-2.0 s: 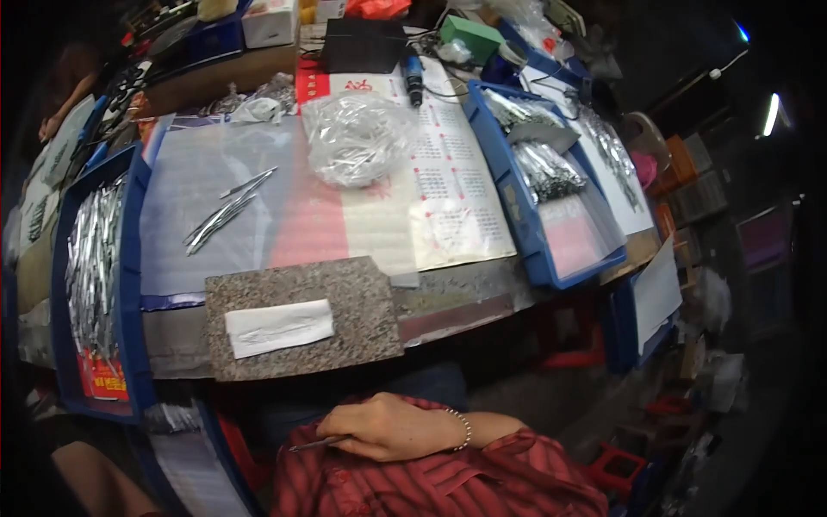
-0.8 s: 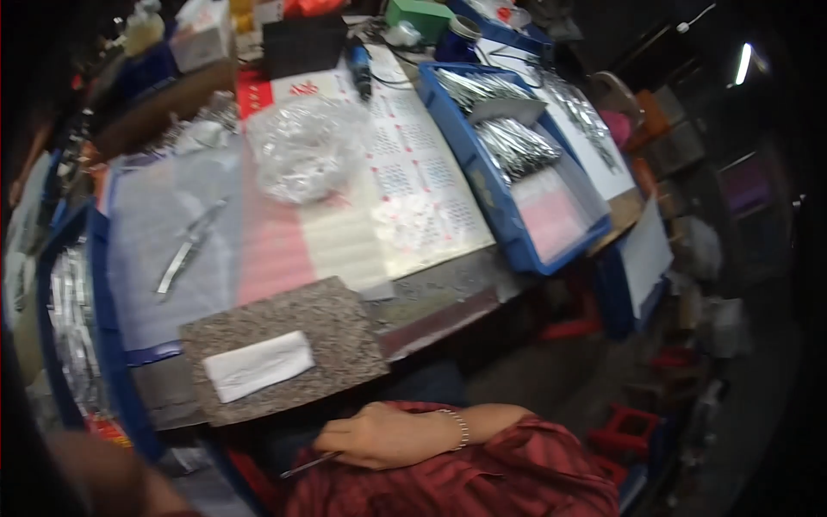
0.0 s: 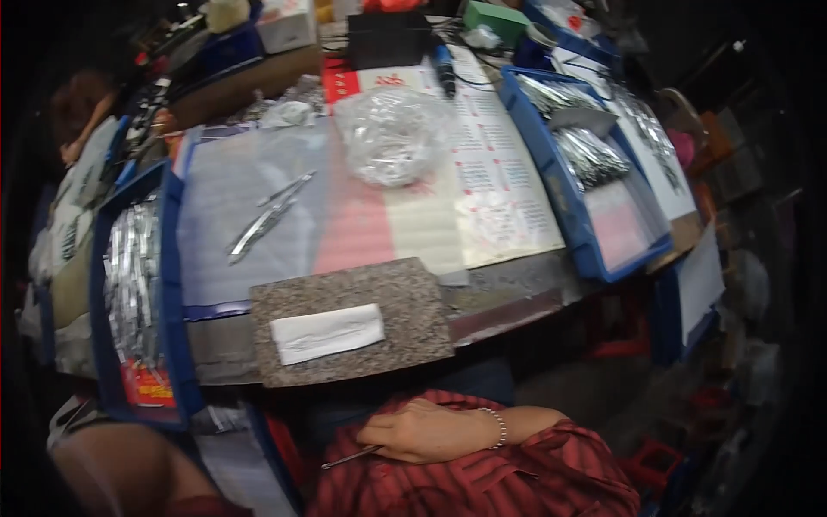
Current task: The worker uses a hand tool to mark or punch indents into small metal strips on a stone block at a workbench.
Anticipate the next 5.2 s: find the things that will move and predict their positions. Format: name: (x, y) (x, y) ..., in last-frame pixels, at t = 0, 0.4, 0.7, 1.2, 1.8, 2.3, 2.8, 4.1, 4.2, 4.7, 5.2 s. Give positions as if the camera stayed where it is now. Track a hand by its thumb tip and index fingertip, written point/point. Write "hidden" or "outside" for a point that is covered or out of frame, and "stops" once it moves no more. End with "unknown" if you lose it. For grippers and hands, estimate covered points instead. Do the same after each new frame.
dark hand tool with thin metal shaft: (354, 455) (377, 430) (392, 379) (379, 144) (388, 141) (439, 273) (434, 315) (413, 423) (413, 424) (388, 437) (402, 449)
thin silver metal strip: (277, 194) (286, 200) (287, 185) (216, 369) (332, 411) (346, 394) (364, 401) (368, 401) (369, 401) (358, 397) (365, 393)
slim white plastic piece: hidden hidden hidden hidden hidden (388, 314) (389, 369) (352, 388) (352, 389) (343, 390) (353, 393)
left hand: (173, 156)/(224, 86) (279, 203)/(276, 193) (271, 198)/(263, 196) (238, 365)/(226, 363) (303, 406)/(309, 396) (333, 378)/(334, 360) (350, 379)/(356, 373) (322, 379)/(340, 366) (322, 378)/(340, 367) (321, 378)/(336, 368) (341, 395)/(343, 386)
right hand: (378, 456)/(376, 442) (395, 438)/(386, 423) (414, 388)/(406, 372) (416, 152)/(411, 153) (420, 153)/(421, 152) (418, 323)/(410, 310) (400, 383)/(381, 351) (388, 408)/(369, 392) (387, 408)/(368, 393) (378, 422)/(354, 399) (389, 406)/(371, 393)

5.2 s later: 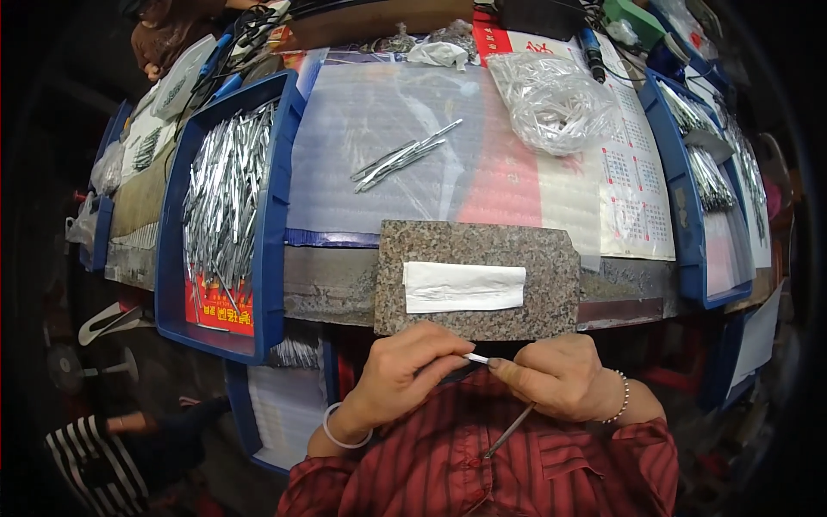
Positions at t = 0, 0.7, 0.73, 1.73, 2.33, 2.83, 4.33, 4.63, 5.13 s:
dark hand tool with thin metal shaft: (513, 428) (546, 322) (548, 326) (533, 345) (479, 308) (525, 339) (549, 321) (544, 335) (516, 351)
thin silver metal strip: (476, 359) (462, 296) (462, 300) (446, 304) (428, 299) (450, 298) (457, 363) (453, 368) (442, 386)
left hand: (458, 358)/(466, 348) (440, 305)/(443, 291) (440, 308)/(443, 293) (420, 313)/(418, 299) (414, 312)/(416, 296) (416, 311)/(417, 297) (411, 374)/(409, 370) (408, 378)/(411, 370) (415, 397)/(421, 386)
right hand: (509, 379)/(500, 362) (488, 313)/(495, 300) (490, 314)/(495, 299) (464, 363)/(458, 305) (438, 316)/(435, 292) (458, 340)/(462, 296) (501, 351)/(495, 348) (494, 359)/(488, 353) (470, 377)/(463, 371)

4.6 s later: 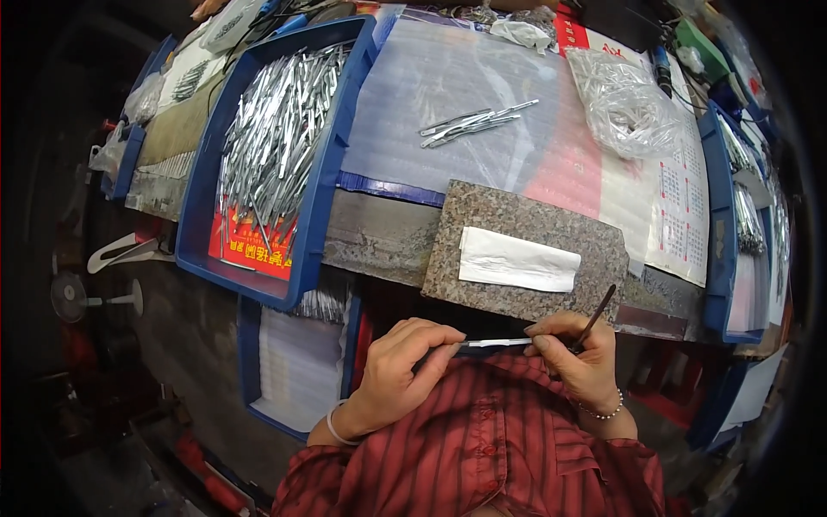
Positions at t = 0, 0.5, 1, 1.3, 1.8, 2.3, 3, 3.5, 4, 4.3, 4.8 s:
dark hand tool with thin metal shaft: (589, 326) (560, 336) (504, 345) (506, 355) (522, 368) (556, 365) (523, 371) (575, 304) (562, 325) (668, 157) (607, 108)
thin silver metal strip: (496, 343) (478, 360) (281, 307) (277, 306) hidden hidden hidden hidden hidden hidden hidden
thin silver metal strip: hidden hidden hidden hidden hidden (462, 122) (464, 118) (517, 248) (516, 318) (499, 333) (479, 335)
left hand: (448, 346)/(454, 337) (449, 367)/(456, 357) (291, 315)/(291, 311) (294, 309)/(288, 304) (450, 191)/(454, 176) (441, 118)/(434, 117) (441, 115)/(439, 115) (516, 271)/(509, 199) (508, 308)/(524, 285) (485, 322)/(495, 309) (460, 317)/(468, 305)
right hand: (537, 340)/(532, 333) (508, 355)/(502, 348) (470, 358)/(464, 352) (473, 364)/(468, 355) (504, 379)/(497, 365) (538, 375)/(532, 362) (511, 386)/(507, 368) (535, 332)/(523, 306) (543, 348)/(528, 369) (643, 178)/(642, 172) (625, 130)/(621, 125)

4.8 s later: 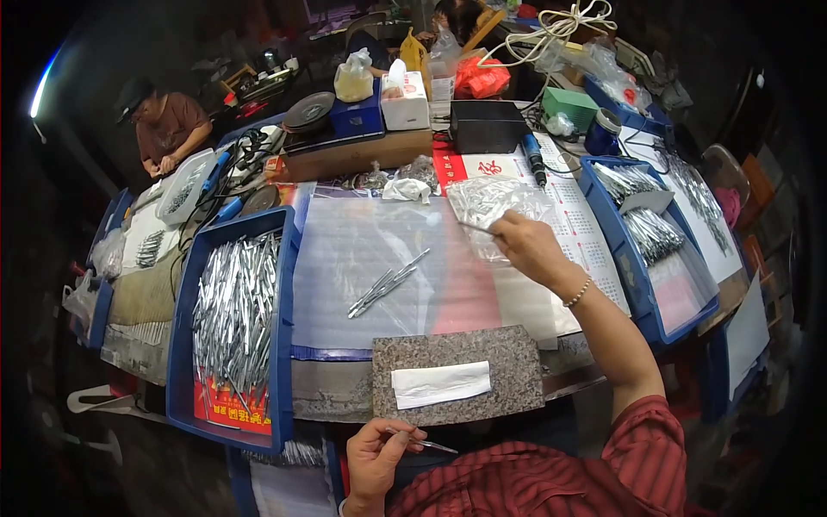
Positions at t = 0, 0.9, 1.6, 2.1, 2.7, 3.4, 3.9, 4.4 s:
dark hand tool with thin metal shaft: (483, 230) (575, 280) (528, 432) (516, 459) (483, 492) (455, 399) (498, 408) (476, 422)
thin silver metal strip: (426, 443) (461, 438) (468, 435) (464, 432) (446, 447) (399, 410) (400, 417) (399, 418)
folded white tissue: (441, 384) (441, 384) (441, 384) (441, 384) (441, 384) (435, 393) (425, 398) (426, 397)
slim white plastic piece: hidden (538, 295) (468, 423) (459, 426) (445, 446) hidden hidden hidden
left hand: (405, 434)/(409, 424) (447, 429)/(452, 423) (440, 422)/(455, 410) (436, 419)/(452, 411) (429, 443)/(441, 439) (367, 420)/(371, 420) (367, 427)/(370, 430) (370, 430)/(373, 433)
right hand: (503, 241)/(499, 238) (544, 295)/(546, 296) (496, 432)/(488, 418) (491, 443)/(475, 428) (476, 455)/(463, 448) (464, 409)/(453, 386) (459, 412)/(452, 403) (406, 424)/(404, 404)

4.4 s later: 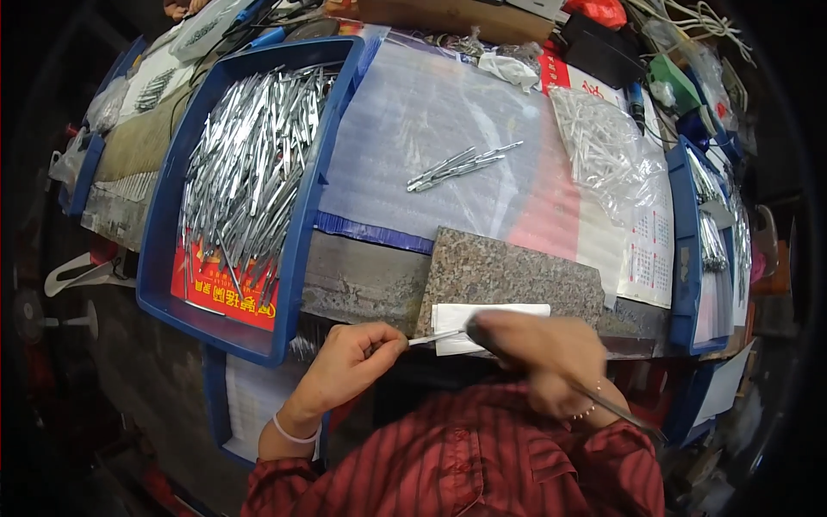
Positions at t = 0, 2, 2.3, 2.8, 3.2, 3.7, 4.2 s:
dark hand tool with thin metal shaft: (575, 386) (574, 347) (608, 359) (566, 356) (529, 377) (501, 375) (568, 340)
thin silver metal strip: (437, 336) (483, 332) (484, 351) (477, 382) (455, 394) (283, 366) hidden
left hand: (401, 347)/(401, 348) (445, 328)/(452, 320) (435, 354)/(442, 348) (427, 387)/(432, 381) (423, 399)/(426, 388) (281, 378)/(283, 374) (253, 352)/(250, 352)
right hand: (482, 366)/(485, 336) (554, 339)/(542, 325) (616, 348)/(598, 336) (513, 381)/(514, 370) (487, 393)/(485, 384) (465, 391)/(462, 382) (540, 338)/(544, 318)

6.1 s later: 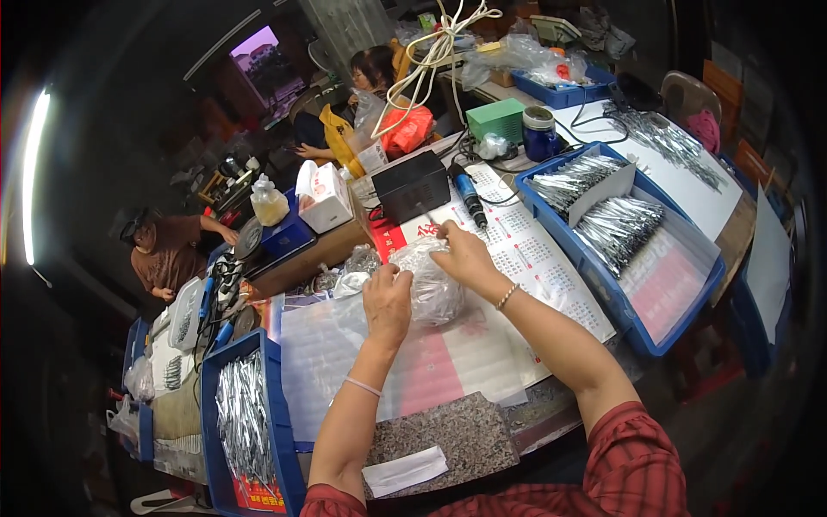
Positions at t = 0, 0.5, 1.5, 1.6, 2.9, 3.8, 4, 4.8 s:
dark hand tool with thin metal shaft: (434, 225) (439, 300) (473, 273) (467, 262) (537, 402) outside outside (523, 504)
thin silver metal strip: hidden hidden hidden hidden (352, 377) (320, 372) (370, 469) (450, 499)
left hand: (409, 281)/(407, 269) (390, 280)/(394, 277) (418, 316)/(419, 286) (417, 314)/(418, 285) (350, 389)/(345, 379) (323, 373)/(320, 373) (363, 457)/(358, 440) (443, 508)/(434, 470)
right hand: (436, 252)/(444, 243) (459, 319)/(453, 293) (473, 302)/(462, 268) (474, 302)/(462, 272) (518, 421)/(510, 415) unknown

